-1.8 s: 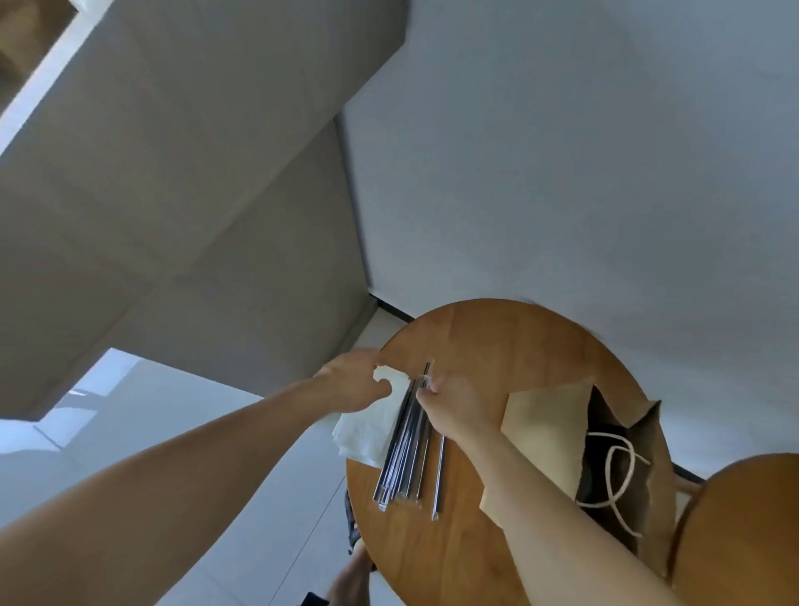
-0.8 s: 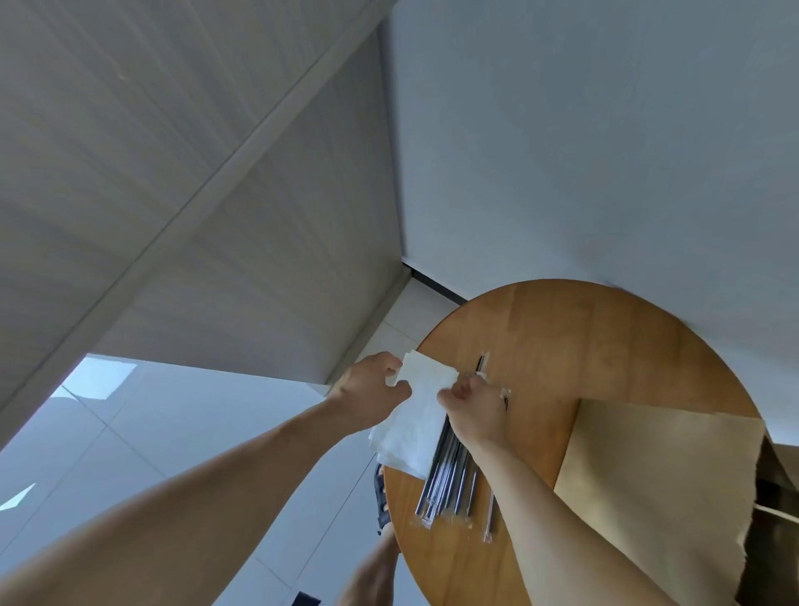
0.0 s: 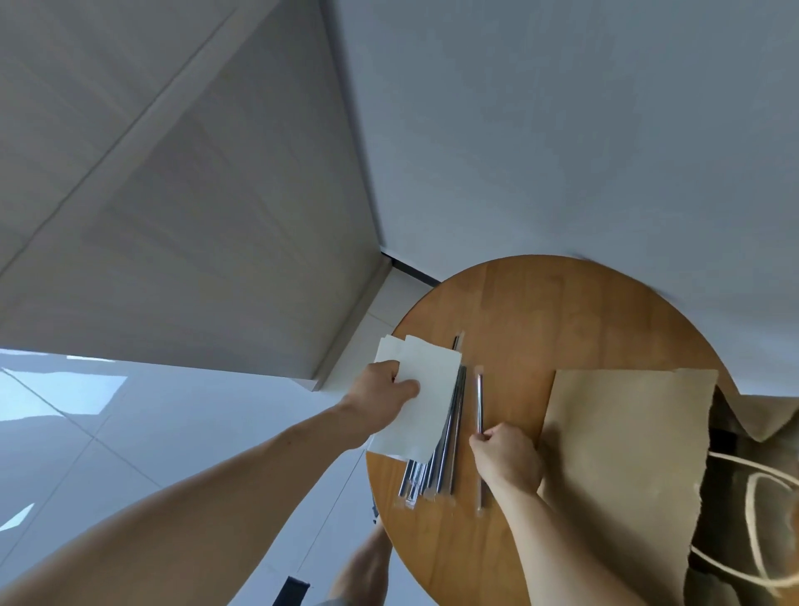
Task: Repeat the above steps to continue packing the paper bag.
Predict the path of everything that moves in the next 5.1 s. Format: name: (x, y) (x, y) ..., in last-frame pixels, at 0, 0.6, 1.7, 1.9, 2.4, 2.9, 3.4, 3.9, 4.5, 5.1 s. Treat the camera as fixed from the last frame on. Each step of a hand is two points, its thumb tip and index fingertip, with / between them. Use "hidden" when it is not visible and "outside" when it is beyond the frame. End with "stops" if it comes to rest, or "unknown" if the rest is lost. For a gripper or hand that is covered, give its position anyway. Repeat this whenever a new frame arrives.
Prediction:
brown paper bag: (655, 481) (655, 481) (655, 481) (655, 481) (641, 515) (674, 485) (666, 490) (664, 504) (649, 483) (666, 490)
white paper napkin: (419, 397) (515, 339) outside outside (774, 371) (676, 456) (628, 477) (685, 531) (724, 533) hidden
wrapped black straw: (481, 437) (502, 364) outside outside (770, 382) (672, 460) (634, 478) (674, 520) hidden hidden
left hand: (413, 378)/(412, 385) (488, 336)/(511, 357) outside (767, 468)/(748, 357) (664, 502)/(635, 525) (651, 489)/(628, 496) (627, 487)/(625, 521) (659, 497)/(648, 533) outside/(692, 544) (691, 482)/(694, 523)
right hand: (477, 432)/(478, 443) (495, 356)/(496, 365) outside outside (764, 398)/(755, 379) (681, 485)/(692, 501) (641, 471)/(637, 476) (680, 456)/(680, 454) outside/(746, 537) outside

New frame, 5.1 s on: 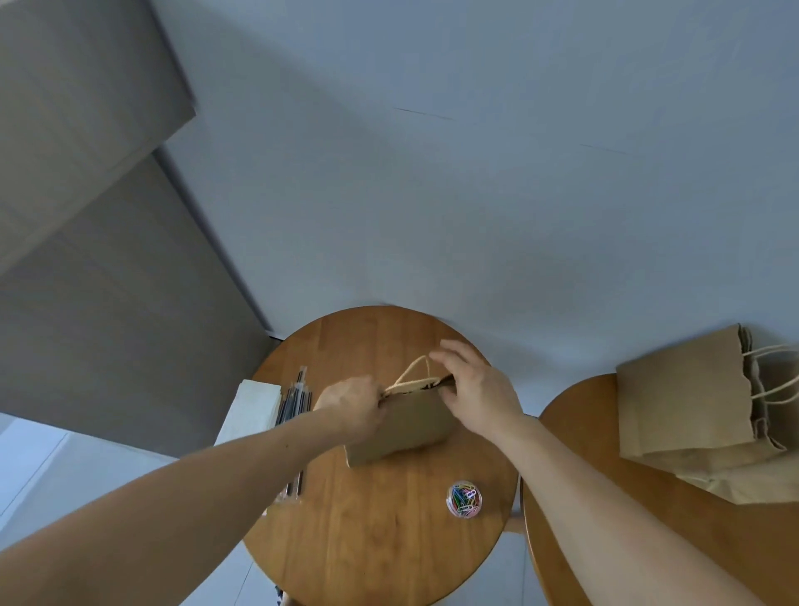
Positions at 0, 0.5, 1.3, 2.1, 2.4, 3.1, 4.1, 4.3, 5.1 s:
brown paper bag: (404, 422) (405, 416) (412, 409) (396, 412) (389, 419) (385, 420) (378, 415) (376, 411) (375, 404)
blue paper clip: hidden hidden hidden (415, 418) (401, 389) (390, 386) (389, 381) (390, 381) (390, 391)
left hand: (382, 396)/(373, 412) (382, 385)/(384, 385) (370, 388)/(371, 393) (375, 387)/(379, 392) (377, 385)/(379, 388) (378, 385)/(380, 387) (376, 380)/(379, 388) (376, 381)/(380, 389) (376, 394)/(380, 390)
right hand: (444, 385)/(433, 355) (451, 379)/(450, 366) (462, 488)/(464, 495) (412, 426)/(411, 406) (399, 395)/(407, 399) (392, 390)/(394, 373) (392, 374)/(387, 372) (393, 379)/(391, 375) (406, 382)/(410, 380)

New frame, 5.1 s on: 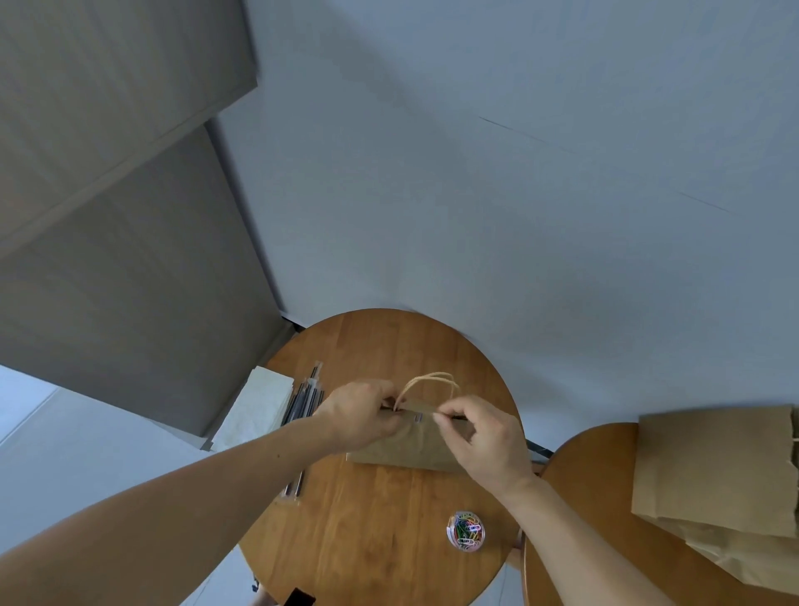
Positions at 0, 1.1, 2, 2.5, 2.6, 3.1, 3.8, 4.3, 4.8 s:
brown paper bag: (412, 440) (410, 416) hidden hidden hidden outside outside outside outside
blue paper clip: (419, 417) (404, 371) hidden hidden hidden outside outside hidden hidden
left hand: (405, 418)/(408, 413) (331, 396)/(340, 397) unknown
right hand: (440, 413)/(444, 412) (479, 390)/(477, 397) unknown

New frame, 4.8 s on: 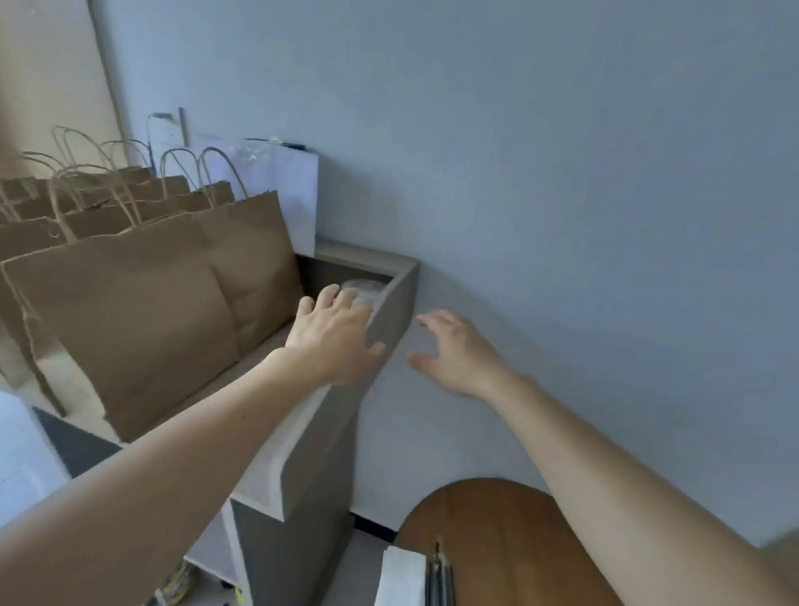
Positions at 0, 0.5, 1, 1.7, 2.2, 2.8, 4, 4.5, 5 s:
brown paper bag: outside outside outside outside outside (641, 569) (593, 558) (599, 559) (601, 540)
left hand: (387, 342)/(369, 312) (696, 498)/(668, 443) outside outside outside/(771, 536) (616, 554)/(580, 520) (570, 565)/(551, 574) (548, 562)/(534, 567) (541, 514)/(515, 477)
right hand: (406, 353)/(419, 314) (738, 524)/(745, 480) outside outside outside (681, 565)/(702, 586) (598, 558)/(612, 567) (614, 572)/(625, 569) (615, 526)/(602, 498)

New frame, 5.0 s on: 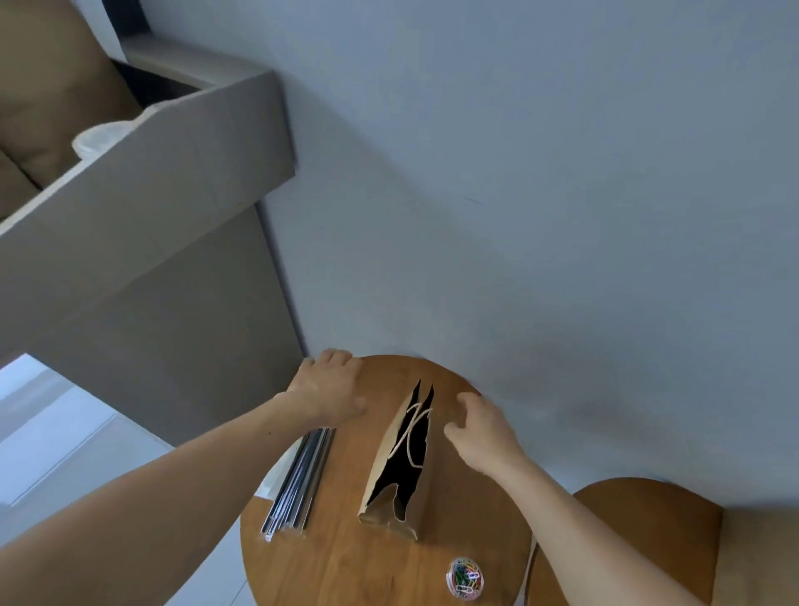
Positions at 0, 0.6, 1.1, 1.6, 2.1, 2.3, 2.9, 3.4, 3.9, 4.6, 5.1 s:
brown paper bag: (399, 462) (399, 462) (399, 462) (399, 462) (399, 462) (399, 462) (394, 457) (388, 462) (396, 459) (416, 451) (406, 454)
clear lidded plastic cup: (102, 139) (102, 139) (94, 156) (73, 135) (180, 42) (353, 191) (454, 367) (423, 379) (405, 438) (405, 456) (397, 454)
left hand: (364, 399)/(359, 358) (175, 186)/(171, 136) (39, 143)/(37, 102) (17, 132)/(17, 90) (131, 91)/(132, 47) (293, 191)/(297, 145) (392, 483)/(394, 430) (375, 432)/(372, 445) (377, 432)/(375, 438) (371, 431)/(370, 424) (360, 433)/(358, 425)
right hand: (449, 421)/(458, 391) (266, 192)/(288, 162) (75, 170)/(106, 120) (52, 151)/(77, 85) (157, 45)/outside (331, 193)/(370, 112) (440, 370)/(477, 320) (410, 376)/(453, 337) (407, 472)/(393, 401) (394, 477)/(413, 423) (394, 478)/(395, 439)

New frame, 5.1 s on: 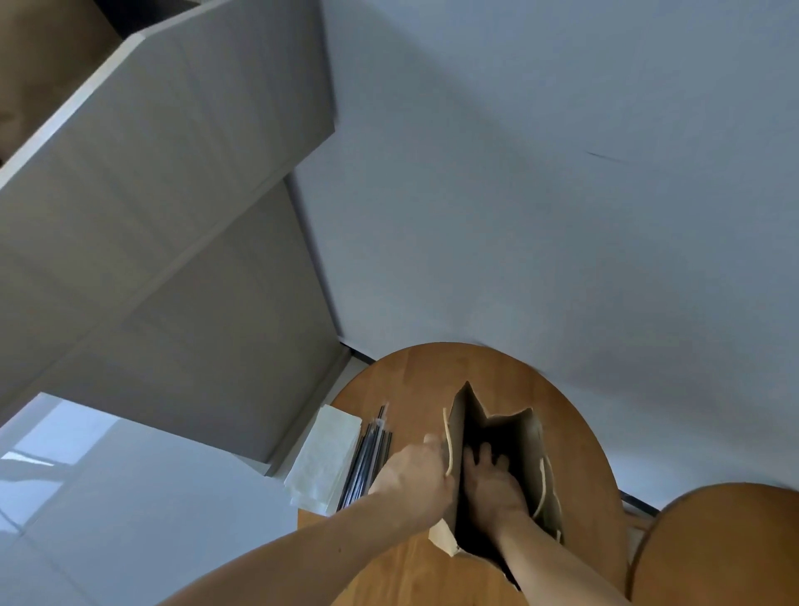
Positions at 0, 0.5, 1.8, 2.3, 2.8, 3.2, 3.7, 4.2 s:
white paper napkin: hidden hidden (323, 452) (324, 455) (332, 432) (325, 438) (340, 424) (384, 369)
wrapped black straw: hidden hidden hidden hidden hidden (383, 486) (386, 449) (392, 379)
left hand: (443, 465)/(436, 450) (466, 470)/(455, 456) (304, 421)/(307, 410) (295, 427)/(300, 416) (334, 420)/(332, 426) (332, 428)/(331, 427) (340, 409)/(345, 409) (396, 368)/(400, 365)
right hand: (471, 498)/(467, 450) (486, 477)/(485, 445) (331, 455)/(341, 469) (341, 452)/(341, 465) (335, 443)/(346, 451) (382, 492)/(390, 490) (377, 454)/(386, 454) (388, 385)/(387, 380)

